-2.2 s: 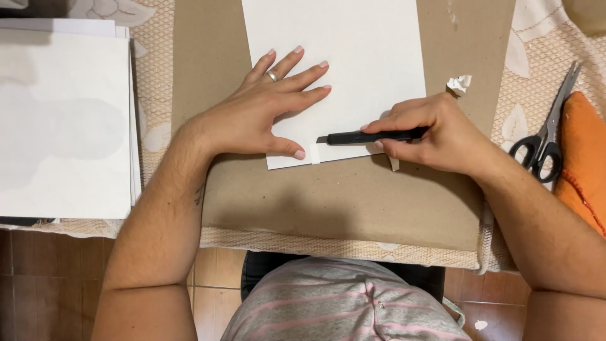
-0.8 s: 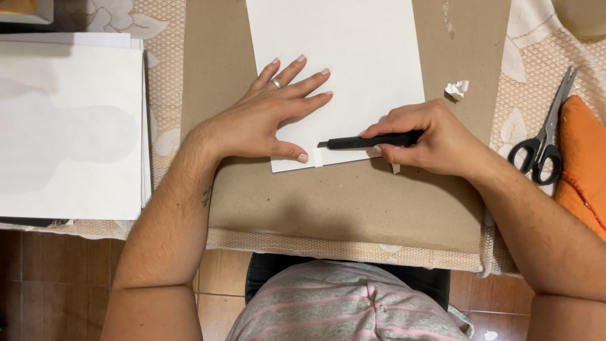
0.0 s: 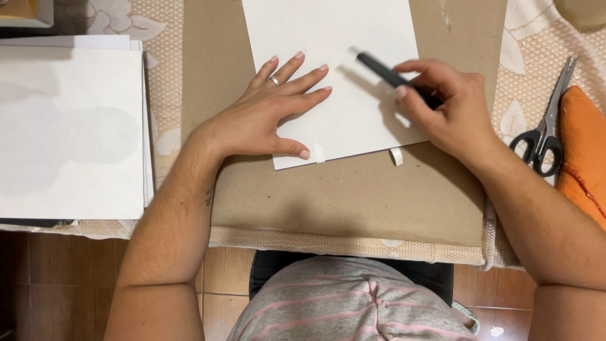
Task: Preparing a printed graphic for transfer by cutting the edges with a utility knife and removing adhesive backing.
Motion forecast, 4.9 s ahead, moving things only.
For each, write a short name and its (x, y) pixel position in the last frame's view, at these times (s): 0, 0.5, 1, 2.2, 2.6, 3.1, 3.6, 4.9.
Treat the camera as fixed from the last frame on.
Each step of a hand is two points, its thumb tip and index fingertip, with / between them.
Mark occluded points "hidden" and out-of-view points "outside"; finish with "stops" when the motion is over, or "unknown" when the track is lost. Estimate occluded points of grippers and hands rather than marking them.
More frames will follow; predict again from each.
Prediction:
black and red utility knife: (396, 80) (400, 89) (400, 89) (400, 89) (400, 89) (400, 89) (392, 85) (543, 65)
blank white sheet: (336, 62) (335, 63) (336, 67) (336, 67) (336, 67) (336, 67) (332, 66) (302, 177)
left hand: (308, 159)/(330, 92) (320, 156)/(332, 86) (320, 157)/(335, 89) (319, 156)/(331, 85) (319, 156)/(331, 85) (317, 155)/(331, 85) (299, 180)/(314, 121) (142, 144)/(142, 157)
right hand: (399, 90)/(396, 72) (337, 148)/(335, 122) (343, 140)/(329, 107) (340, 150)/(333, 140) (342, 160)/(339, 160) (322, 209)/(329, 207) (405, 101)/(405, 82) (481, 67)/(474, 63)

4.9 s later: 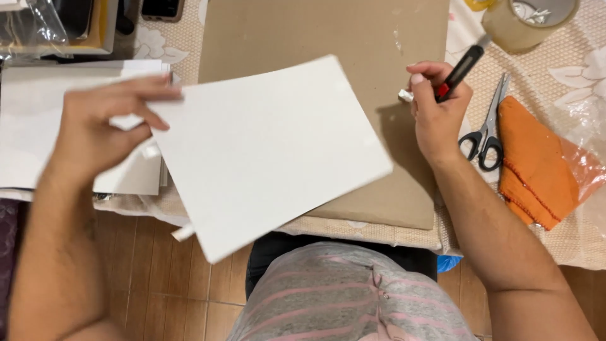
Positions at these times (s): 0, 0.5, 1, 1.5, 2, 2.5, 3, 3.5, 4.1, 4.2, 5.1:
black and red utility knife: (458, 73) (349, 44) (334, 23) (318, 54) (315, 42) (315, 47) stops
blank white sheet: (273, 152) (302, 147) (285, 141) (281, 153) (268, 161) (259, 188) (310, 117) (485, 153) (505, 61) (502, 17) (530, 25)
purple Death Note printed graphic: hidden hidden hidden hidden hidden (219, 151) (274, 147) (279, 136) (269, 116) (253, 102) outside
left hand: (163, 124)/(161, 131) (216, 65)/(228, 73) (185, 99)/(215, 100) (198, 97)/(207, 90) (192, 100)/(194, 102) (203, 112)/(210, 110) (165, 87)/(196, 90) (282, 206)/(276, 151) (291, 172)/(294, 151) (272, 152)/(280, 142) (254, 2)/(266, 1)
right hand: (416, 76)/(410, 74) (319, 72)/(320, 39) (305, 59)/(310, 55) (289, 74)/(294, 69) (325, 32)/(325, 3) (193, 117)/(196, 121) outside/(316, 17) (536, 19)/(543, 30) outside outside (373, 99)/(380, 86)

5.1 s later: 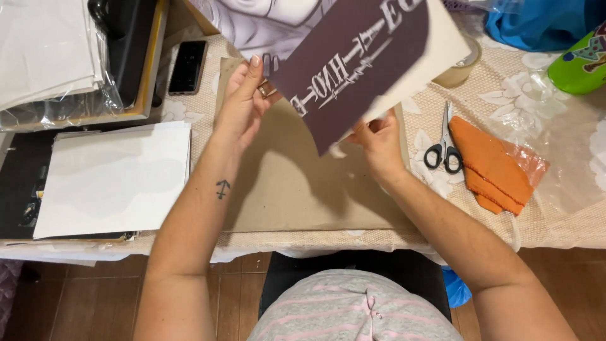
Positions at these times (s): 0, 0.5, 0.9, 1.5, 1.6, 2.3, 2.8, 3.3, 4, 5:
blank white sheet: (440, 52) (358, 59) (308, 63) (307, 76) (307, 76) (303, 79) (301, 81) (302, 81) (303, 80) (362, 133)
purple Death Note printed graphic: (327, 43) (309, 105) (311, 141) (313, 149) (313, 149) (312, 151) (312, 152) (313, 152) (314, 153) (291, 137)
left hand: (260, 59)/(267, 61) (265, 108)/(264, 102) (261, 98)/(272, 101) (270, 107)/(272, 103) (270, 108)/(272, 105) (271, 113)/(271, 107) (268, 97)/(270, 102) (270, 99)/(271, 100) (272, 100)/(271, 97) (295, 102)/(302, 67)
right hand: (351, 116)/(355, 110) (415, 60)/(365, 74) (346, 86)/(342, 86) (345, 100)/(344, 96) (345, 101)/(344, 98) (341, 103)/(341, 101) (332, 85)/(334, 87) (331, 87)/(334, 87) (333, 91)/(336, 86) (358, 142)/(350, 137)

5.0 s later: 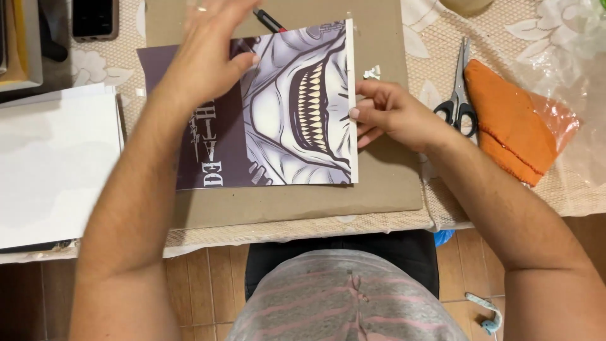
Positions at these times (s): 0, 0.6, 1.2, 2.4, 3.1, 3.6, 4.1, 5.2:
blank white sheet: (352, 102) (365, 85) (368, 105) (365, 115) (366, 114) (370, 106) (374, 100) (376, 125)
purple Death Note printed graphic: (256, 112) (264, 90) (271, 112) (261, 115) (256, 125) (269, 117) (271, 108) (266, 133)
left hand: (256, 58)/(260, 1) (164, 74)/(156, 71) (193, 99)/(178, 104) (179, 101)/(162, 107) (178, 104)/(167, 104) (185, 111)/(181, 105) (195, 103)/(190, 95) (191, 121)/(183, 121)
right hand: (348, 115)/(336, 107) (358, 102)/(348, 85) (361, 108)/(350, 103) (360, 96)/(345, 98) (363, 100)/(348, 101) (375, 91)/(362, 84) (371, 122)/(354, 98) (377, 158)/(358, 142)

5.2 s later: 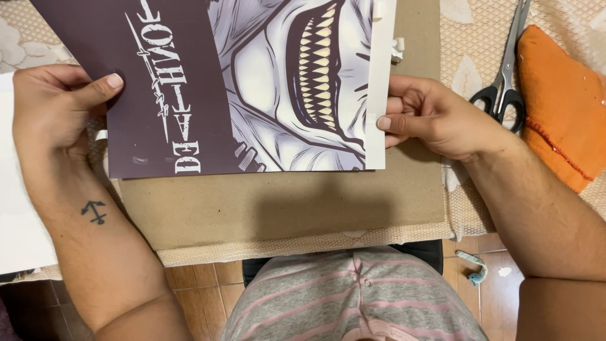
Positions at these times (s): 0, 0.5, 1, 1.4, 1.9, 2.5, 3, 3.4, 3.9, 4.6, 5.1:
blank white sheet: (379, 76) (376, 82) (375, 58) (369, 76) (374, 88) (374, 91) (374, 96) (374, 94) (375, 90) (359, 45) (351, 41)
purple Death Note printed graphic: (232, 81) (230, 88) (226, 65) (230, 87) (235, 104) (235, 106) (232, 107) (231, 104) (231, 104) (214, 100) (212, 87)
left hand: (123, 79)/(113, 79) (123, 84)/(112, 85) (114, 79)/(108, 58) (82, 68)/(81, 77) (81, 51)/(67, 41) (104, 51)/(95, 47) (100, 51)/(90, 54) (98, 50)/(83, 61) (96, 47)/(82, 59) (81, 42)/(69, 49) (66, 24)/(75, 19)
right hand: (377, 126)/(353, 100) (379, 132)/(353, 108) (389, 106)/(362, 36) (370, 38)/(344, 28) (374, 41)/(353, 45) (382, 36)/(390, 74) (381, 40)/(392, 75) (384, 38)/(404, 72) (390, 35)/(408, 71) (392, 43)/(395, 75) (374, 77)/(377, 14)

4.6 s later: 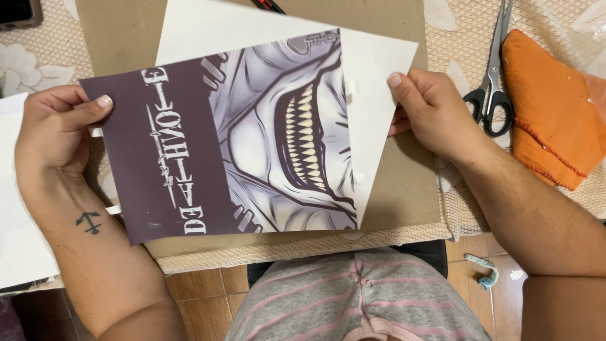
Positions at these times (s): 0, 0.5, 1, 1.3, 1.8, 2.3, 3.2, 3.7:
blank white sheet: (360, 85) (351, 82) (338, 67) (350, 98) (355, 100) (358, 103) (364, 106) (369, 75)
purple Death Note printed graphic: (228, 144) (226, 132) (237, 138) (234, 133) (231, 135) (230, 135) (227, 136) (215, 156)
left hand: (113, 103)/(103, 110) (101, 90)/(109, 85) (144, 183)/(123, 176) (146, 175)/(115, 152) (145, 177)/(111, 154) (145, 176)/(112, 154) (142, 175)/(111, 153) (134, 195)/(102, 194)
right hand: (391, 80)/(398, 109) (375, 113)/(373, 57) (365, 152)/(368, 59) (366, 162)/(360, 82) (371, 164)/(360, 91) (378, 162)/(367, 94) (391, 162)/(383, 94) (469, 157)/(474, 83)

